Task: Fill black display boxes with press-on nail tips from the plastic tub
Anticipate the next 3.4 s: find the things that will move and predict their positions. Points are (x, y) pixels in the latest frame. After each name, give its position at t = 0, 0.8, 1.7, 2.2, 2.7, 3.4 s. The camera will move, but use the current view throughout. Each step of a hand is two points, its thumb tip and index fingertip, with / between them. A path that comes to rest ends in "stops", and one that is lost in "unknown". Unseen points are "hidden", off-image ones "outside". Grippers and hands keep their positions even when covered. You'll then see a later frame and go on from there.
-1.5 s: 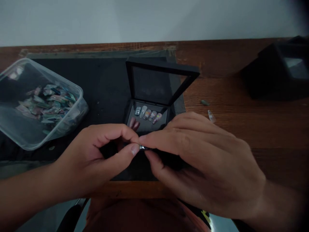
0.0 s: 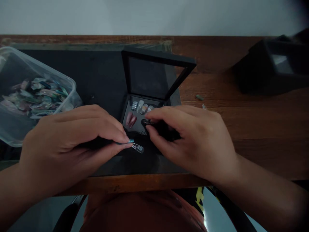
black nail tip with white swirl pattern: (145, 122) (142, 127) (139, 125) stops
teal nail tip: (130, 141) (128, 141) (130, 150) (129, 154) (149, 132) (150, 132)
left hand: (124, 142)/(129, 144) (125, 141)/(124, 144) (132, 147)/(123, 150) (129, 145)/(117, 158) (135, 160)/(136, 155) (134, 152)/(131, 157)
right hand: (154, 125)/(147, 120) (149, 124)/(143, 120) (140, 146)/(139, 141) (142, 156)/(134, 152) (155, 135)/(155, 136) (157, 137)/(155, 140)

